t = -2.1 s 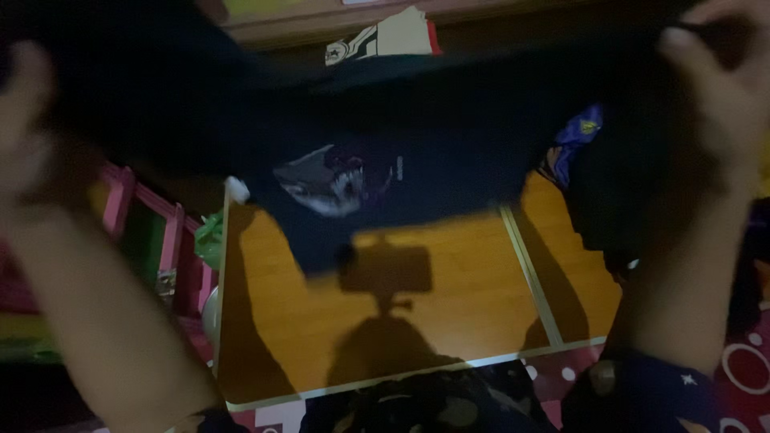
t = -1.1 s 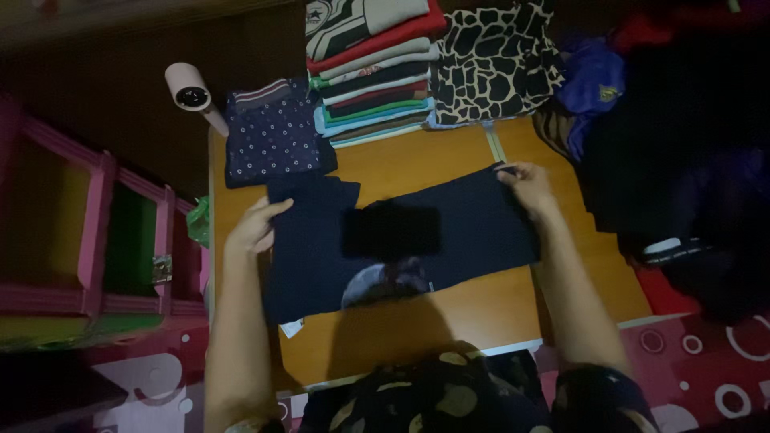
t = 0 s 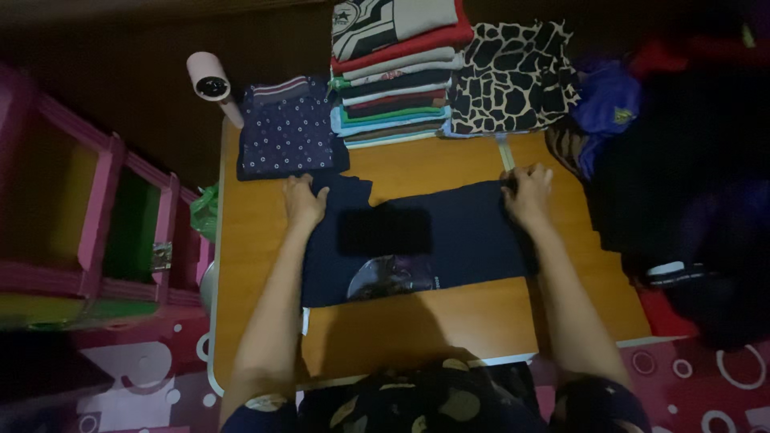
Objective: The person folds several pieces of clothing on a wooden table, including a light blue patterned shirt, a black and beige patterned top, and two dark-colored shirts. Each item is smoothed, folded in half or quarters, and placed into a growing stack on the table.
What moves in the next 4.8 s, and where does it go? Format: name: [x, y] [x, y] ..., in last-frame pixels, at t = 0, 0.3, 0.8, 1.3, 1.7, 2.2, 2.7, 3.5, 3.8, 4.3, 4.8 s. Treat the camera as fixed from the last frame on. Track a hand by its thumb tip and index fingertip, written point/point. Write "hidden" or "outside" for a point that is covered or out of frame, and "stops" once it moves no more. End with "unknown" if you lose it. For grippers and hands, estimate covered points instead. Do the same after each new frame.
navy T-shirt with shark print: [411, 243] [403, 203] [397, 230] [402, 232] [395, 231] [398, 233] [394, 240] [394, 234] [397, 229] stops
left hand: [326, 189]/[309, 176] [281, 159]/[273, 141] [291, 310]/[309, 286] [369, 234]/[360, 201] [336, 221]/[319, 197] [334, 217]/[306, 195] [423, 232]/[414, 201] [325, 224]/[314, 196] [330, 221]/[317, 193] [334, 224]/[321, 197] [320, 222]/[309, 196]
right hand: [508, 186]/[510, 174] [557, 152]/[562, 146] [535, 242]/[533, 224] [364, 232]/[369, 203] [459, 194]/[478, 163] [433, 201]/[445, 176] [471, 194]/[489, 165] [383, 236]/[387, 205] [474, 199]/[494, 171] [428, 205]/[441, 180] [335, 253]/[338, 217]

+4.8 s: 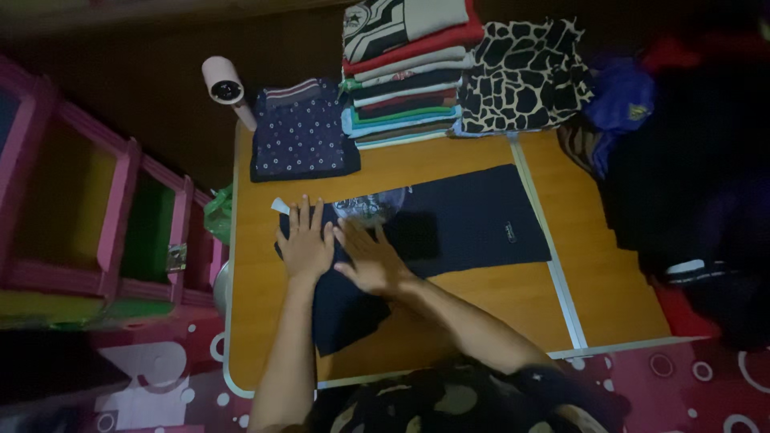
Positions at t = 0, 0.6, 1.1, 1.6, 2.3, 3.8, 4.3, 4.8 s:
left hand: [328, 226]/[317, 200] [319, 239]/[317, 222] [306, 240]/[325, 258] [325, 230]/[313, 240] [338, 227]/[325, 216] [376, 231]/[348, 199] [377, 231]/[348, 200] [365, 229]/[346, 198]
right hand: [343, 256]/[346, 220] [442, 248]/[444, 211] [355, 294]/[357, 285] [370, 243]/[376, 222] [372, 240]/[374, 208] [378, 233]/[386, 203] [473, 200]/[498, 169] [450, 201]/[465, 172]

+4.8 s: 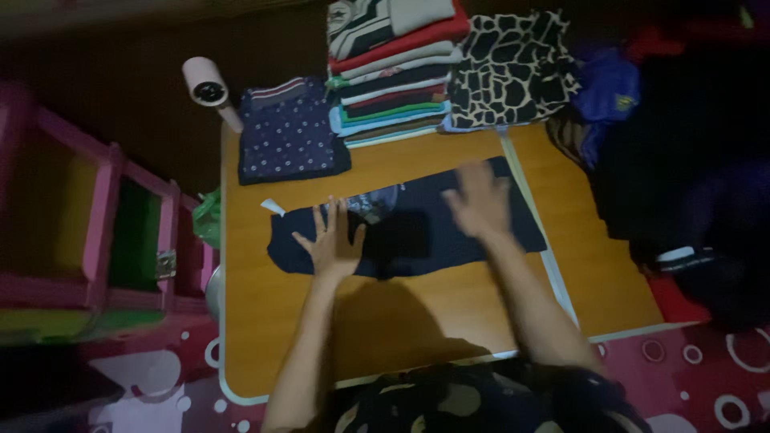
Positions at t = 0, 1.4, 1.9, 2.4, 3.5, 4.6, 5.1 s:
navy T-shirt with shark print: [405, 229] [434, 219] [433, 208] [432, 207] [424, 209] [424, 228] [421, 209]
left hand: [362, 228]/[341, 198] [379, 242]/[376, 247] [389, 247]/[381, 248] [403, 236]/[389, 219] [400, 230]/[390, 202] [406, 251]/[415, 231] [392, 219]/[389, 216]
right hand: [445, 197]/[459, 167] [445, 198]/[443, 208] [405, 232]/[408, 201] [432, 217]/[434, 187] [433, 222]/[447, 189] [470, 271]/[460, 251] [448, 178]/[453, 182]

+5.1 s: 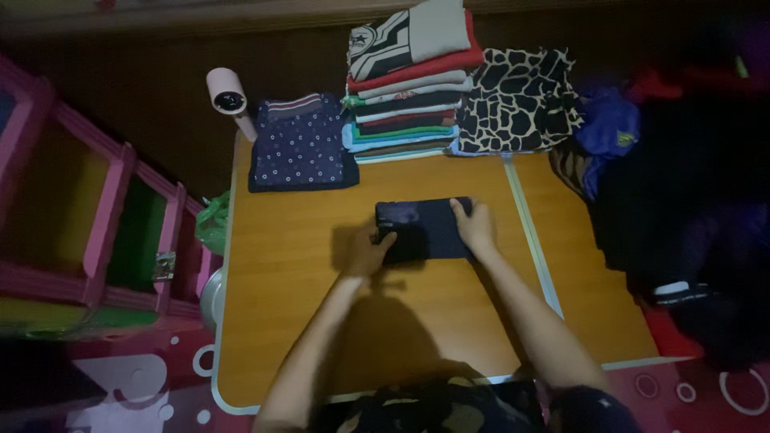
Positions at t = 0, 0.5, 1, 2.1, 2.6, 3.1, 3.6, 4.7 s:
left hand: [394, 236]/[391, 232] [392, 233]/[380, 238] [389, 234]/[381, 235] [428, 235]/[409, 204] [408, 230]/[400, 204] [429, 224]/[422, 199] [395, 226]/[387, 202] [424, 229]/[411, 206]
right hand: [452, 200]/[456, 204] [437, 200]/[450, 196] [425, 221]/[429, 197] [452, 194]/[463, 199] [412, 228]/[417, 201] [439, 216]/[438, 193] [440, 217]/[442, 194] [433, 223]/[436, 199]

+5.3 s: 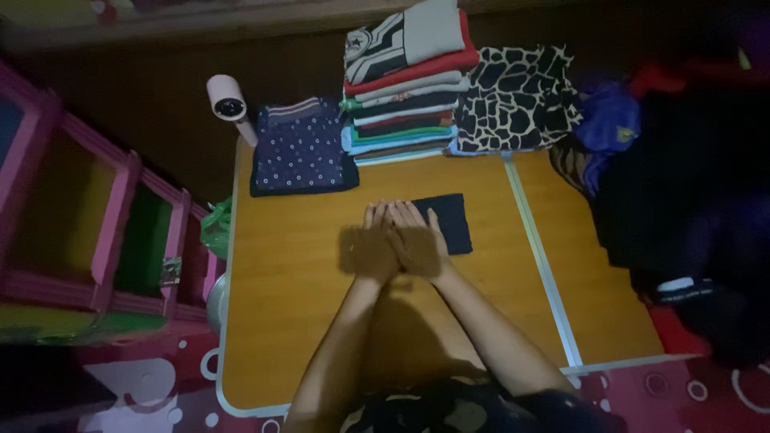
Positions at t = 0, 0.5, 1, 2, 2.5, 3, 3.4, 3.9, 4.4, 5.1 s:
navy T-shirt with shark print: [419, 227] [414, 231] [412, 230] [398, 46] [404, 21] [398, 28] [403, 31] [412, 42] [410, 30] [410, 30]
black T-shirt with brown print: [677, 171] [677, 171] [677, 171] [677, 171] [677, 171] [677, 171] [677, 171] [677, 171] [677, 171] [492, 226]
left hand: [394, 231]/[389, 207] [395, 231]/[388, 206] [378, 227]/[368, 215] [339, 89]/[338, 81] [358, 43]/[354, 32] [361, 37]/[342, 7] [417, 32]/[412, 4] [416, 38]/[406, 16] [458, 116]/[455, 94] [448, 206]/[459, 204]
right hand: [389, 233]/[395, 207] [418, 225]/[427, 199] [437, 219]/[445, 196] [431, 45]/[451, 8] [432, 7]/outside [419, 20]/[413, 8] [431, 27]/[420, 9] [431, 33]/[425, 18] [554, 131]/[580, 100] [486, 242]/[485, 231]

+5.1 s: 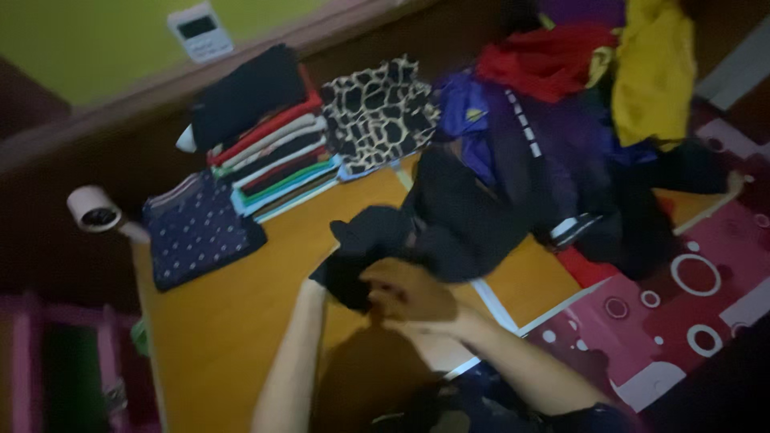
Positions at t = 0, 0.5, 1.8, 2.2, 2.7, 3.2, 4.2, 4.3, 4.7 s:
black T-shirt with brown print: [427, 235] [362, 292] [377, 296] [401, 300] [392, 300] [344, 249] [285, 205] [325, 238] [360, 308]
left hand: [363, 241]/[375, 234] [270, 302]/[268, 301] [231, 405]/[241, 381] [250, 316]/[247, 315] [283, 268]/[285, 268] [130, 272]/[137, 275] outside/[26, 323] [78, 410]/[124, 389] [222, 413]/[230, 411]
right hand: [395, 270]/[391, 260] [417, 247]/[420, 234] [469, 238]/[473, 235] [422, 199]/[435, 187] [416, 176]/[426, 178] [454, 111]/[471, 116] [511, 107]/[513, 99] [523, 180]/[518, 175] [498, 240]/[495, 232]

